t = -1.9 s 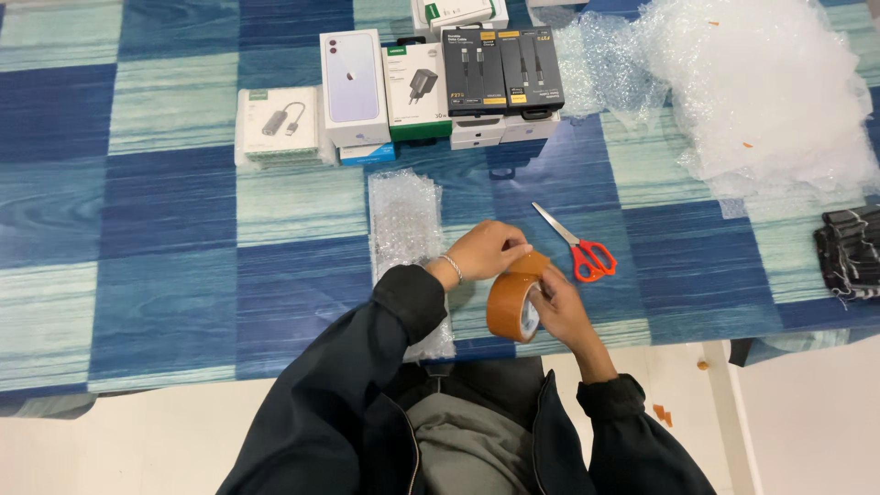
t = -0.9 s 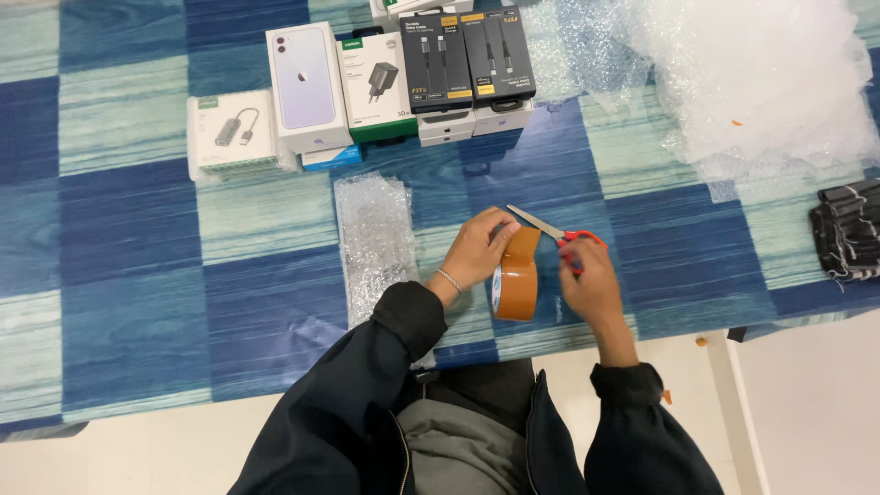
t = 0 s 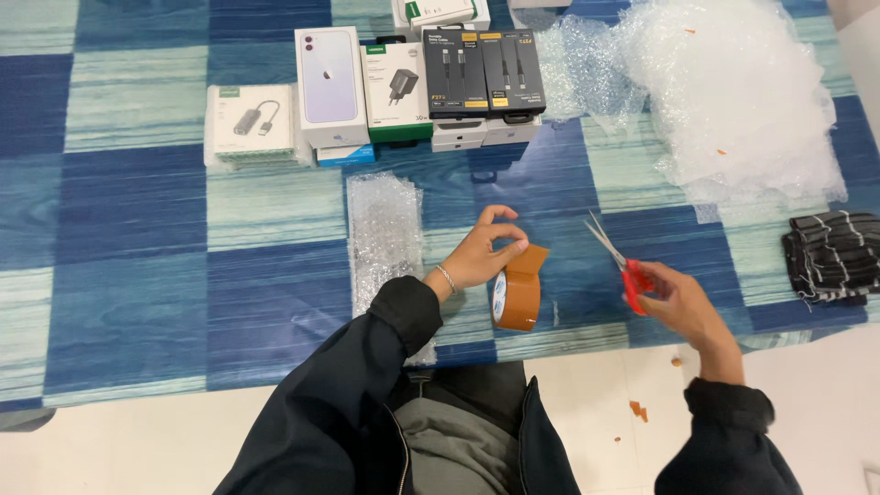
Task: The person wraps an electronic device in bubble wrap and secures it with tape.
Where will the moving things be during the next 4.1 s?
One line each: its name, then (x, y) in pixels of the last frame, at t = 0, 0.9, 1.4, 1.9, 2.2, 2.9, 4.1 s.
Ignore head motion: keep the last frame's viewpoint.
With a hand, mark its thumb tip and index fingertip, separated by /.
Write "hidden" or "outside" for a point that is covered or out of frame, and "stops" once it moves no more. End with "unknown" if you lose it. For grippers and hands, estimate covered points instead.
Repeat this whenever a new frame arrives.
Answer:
red-handled scissors: (623, 264) (579, 271) (584, 269) (583, 264) (581, 264) (580, 265) (572, 250)
left hand: (525, 245)/(526, 244) (522, 241)/(526, 241) (520, 237)/(522, 238) (519, 231)/(522, 233) (518, 229)/(519, 231) (520, 233)/(523, 235) (505, 213)/(509, 215)
right hand: (627, 299)/(626, 270) (594, 306)/(588, 278) (599, 301)/(593, 278) (605, 295)/(597, 276) (606, 296)/(597, 276) (605, 296)/(594, 269) (589, 276)/(583, 256)

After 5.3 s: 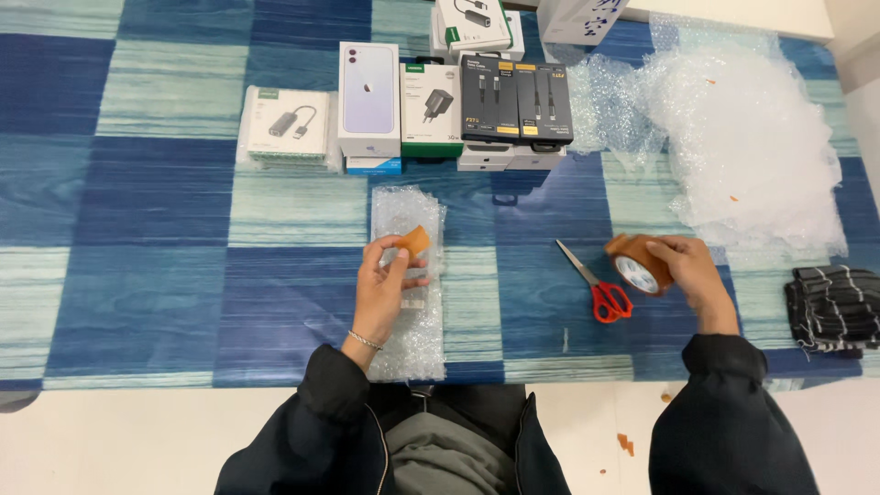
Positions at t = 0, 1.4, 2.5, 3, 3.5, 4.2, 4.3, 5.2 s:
small piece of brown tape: (414, 242) (452, 306) (442, 229) (458, 239) (432, 276) (436, 275) (435, 275) (435, 289)
left hand: (404, 250)/(406, 242) (432, 310)/(433, 278) (432, 298)/(434, 264) (411, 273)/(418, 255) (423, 296)/(421, 269) (418, 278)/(407, 257) (426, 275)/(373, 241) (412, 280)/(399, 255)
right hand: (649, 242)/(640, 247) (460, 309)/(464, 316) (441, 231)/(449, 240) (461, 243)/(462, 250) (434, 276)/(438, 282) (434, 277)/(446, 289) stops

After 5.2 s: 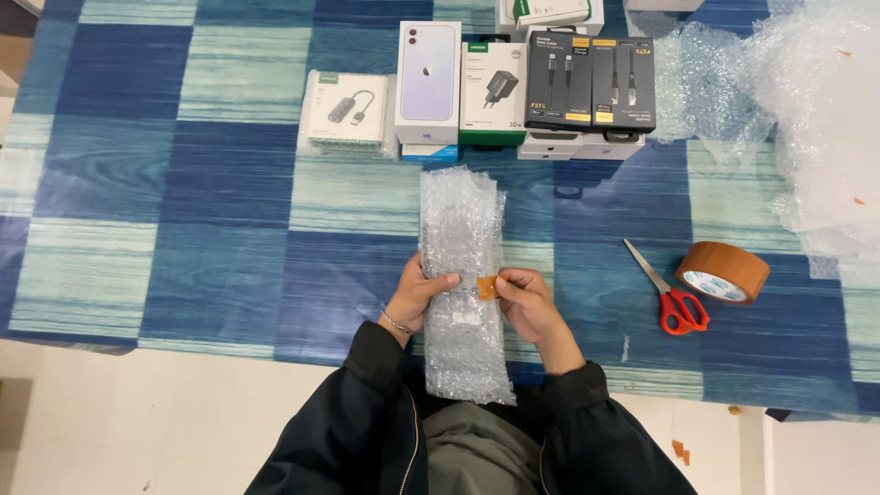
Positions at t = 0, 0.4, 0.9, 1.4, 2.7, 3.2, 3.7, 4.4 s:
long bubble-wrapped device: (465, 285) (456, 283) (451, 282) (456, 289) (461, 284) (461, 269) stops
small piece of brown tape: (487, 287) (485, 287) (484, 286) (483, 288) (493, 287) (488, 277) (482, 265) (482, 265)
left hand: (464, 277)/(452, 249) (457, 280)/(443, 249) (455, 279)/(437, 247) (455, 280)/(441, 251) (464, 287)/(445, 244) (474, 268)/(445, 235) (428, 280)/(440, 270) (486, 354)/(505, 358)
right hand: (490, 277)/(494, 287) (492, 279)/(495, 285) (493, 276)/(497, 277) (487, 279)/(479, 261) (498, 273)/(499, 271) (490, 264)/(486, 273) (514, 279)/(511, 274) (728, 284)/(746, 244)

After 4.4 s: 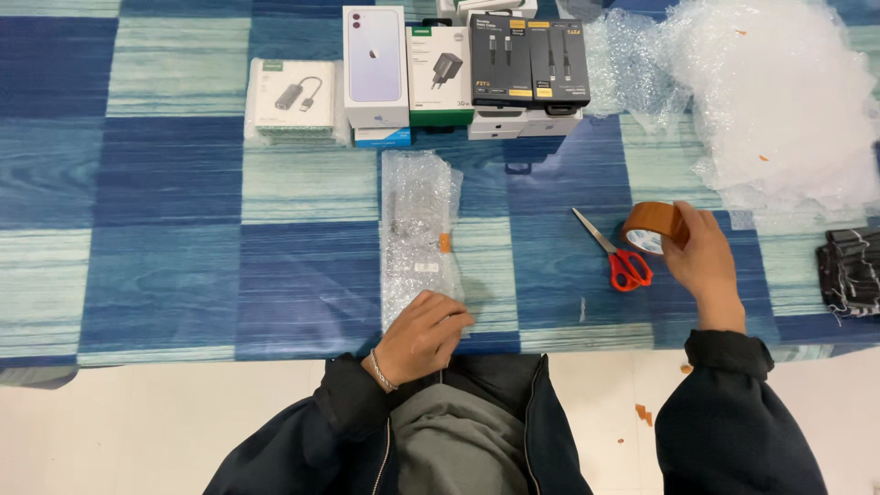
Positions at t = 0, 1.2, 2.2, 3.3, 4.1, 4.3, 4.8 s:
brown packing tape roll: (653, 228) (637, 211) (586, 222) (556, 277) (504, 289) (508, 294) (500, 293)
left hand: (454, 321)/(472, 321) (554, 299)/(576, 276) (558, 251)/(551, 233) (508, 263)/(505, 267) (514, 281)/(522, 273) (514, 277)/(523, 270) (505, 268)/(524, 253)
right hand: (666, 239)/(677, 201) (653, 209)/(643, 179) (594, 214)/(589, 201) (557, 267)/(556, 263) (531, 269)/(531, 256) (590, 265)/(588, 253) (619, 285)/(632, 274)

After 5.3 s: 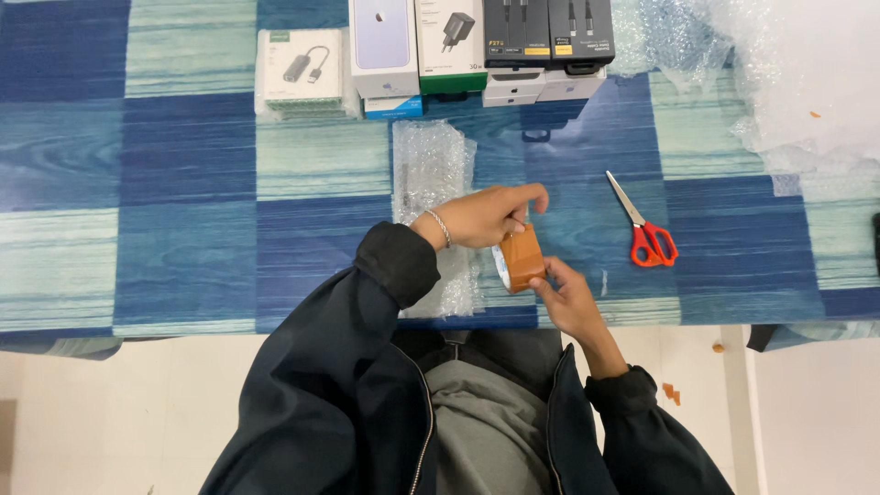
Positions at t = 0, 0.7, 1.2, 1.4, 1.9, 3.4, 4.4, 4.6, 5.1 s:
brown packing tape roll: (518, 261) (519, 278) (515, 278) (516, 279) (514, 273) (512, 270) (512, 243) stops
red-handled scissors: (639, 224) (639, 224) (639, 224) (640, 223) (648, 256) (583, 257) (582, 222) (620, 206) (642, 227)
left hand: (518, 226)/(544, 204) (533, 257)/(553, 241) (540, 258)/(550, 244) (543, 258)/(551, 244) (541, 256)/(552, 243) (539, 248)/(564, 232) (480, 249)/(510, 227) (478, 252)/(508, 222) (482, 252)/(510, 219)
right hand: (530, 276)/(525, 269) (610, 258)/(611, 247) (661, 251)/(669, 234) (645, 249)/(658, 249) (666, 283)/(666, 291) (618, 270)/(590, 254) (604, 251)/(596, 227) (633, 237)/(642, 214) (547, 264)/(569, 232)

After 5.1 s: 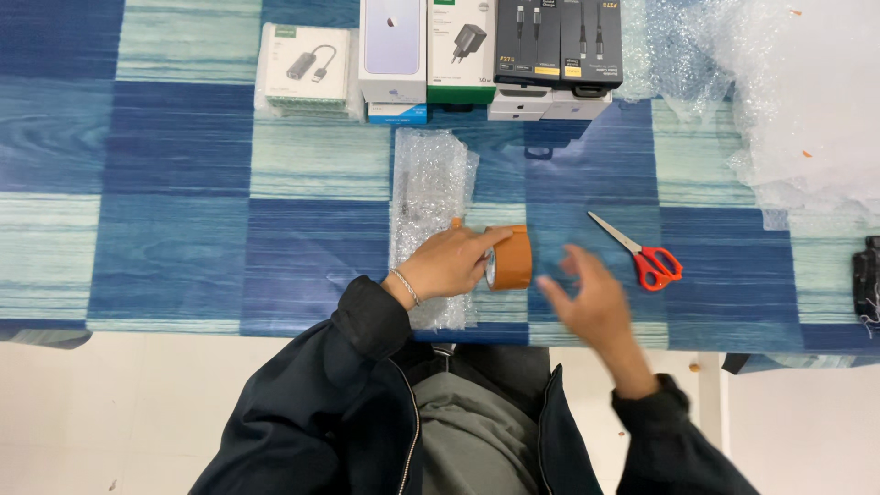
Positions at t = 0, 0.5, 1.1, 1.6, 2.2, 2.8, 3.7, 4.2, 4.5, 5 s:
brown packing tape roll: (507, 257) (555, 237) (603, 219) stops
small piece of brown tape: hidden hidden (451, 267) (467, 280) (456, 295) (450, 296) (444, 338) (498, 297) (497, 315) (449, 317)
left hand: (479, 265)/(509, 233) (469, 252)/(485, 211) (450, 268)/(456, 238) (463, 287)/(470, 255) (449, 306)/(462, 279) (437, 303)/(444, 294) (427, 338)/(433, 343) (395, 325)/(409, 321) (397, 325)/(410, 314) (405, 315)/(413, 307)
right hand: (541, 281)/(565, 250) (545, 275)/(572, 248) (590, 251)/(633, 224) (566, 274)/(563, 271) (464, 301)/(464, 299) (457, 301)/(461, 305) (442, 357)/(446, 347) (505, 300)/(497, 309) (469, 338)/(483, 312) (449, 320)/(449, 306)

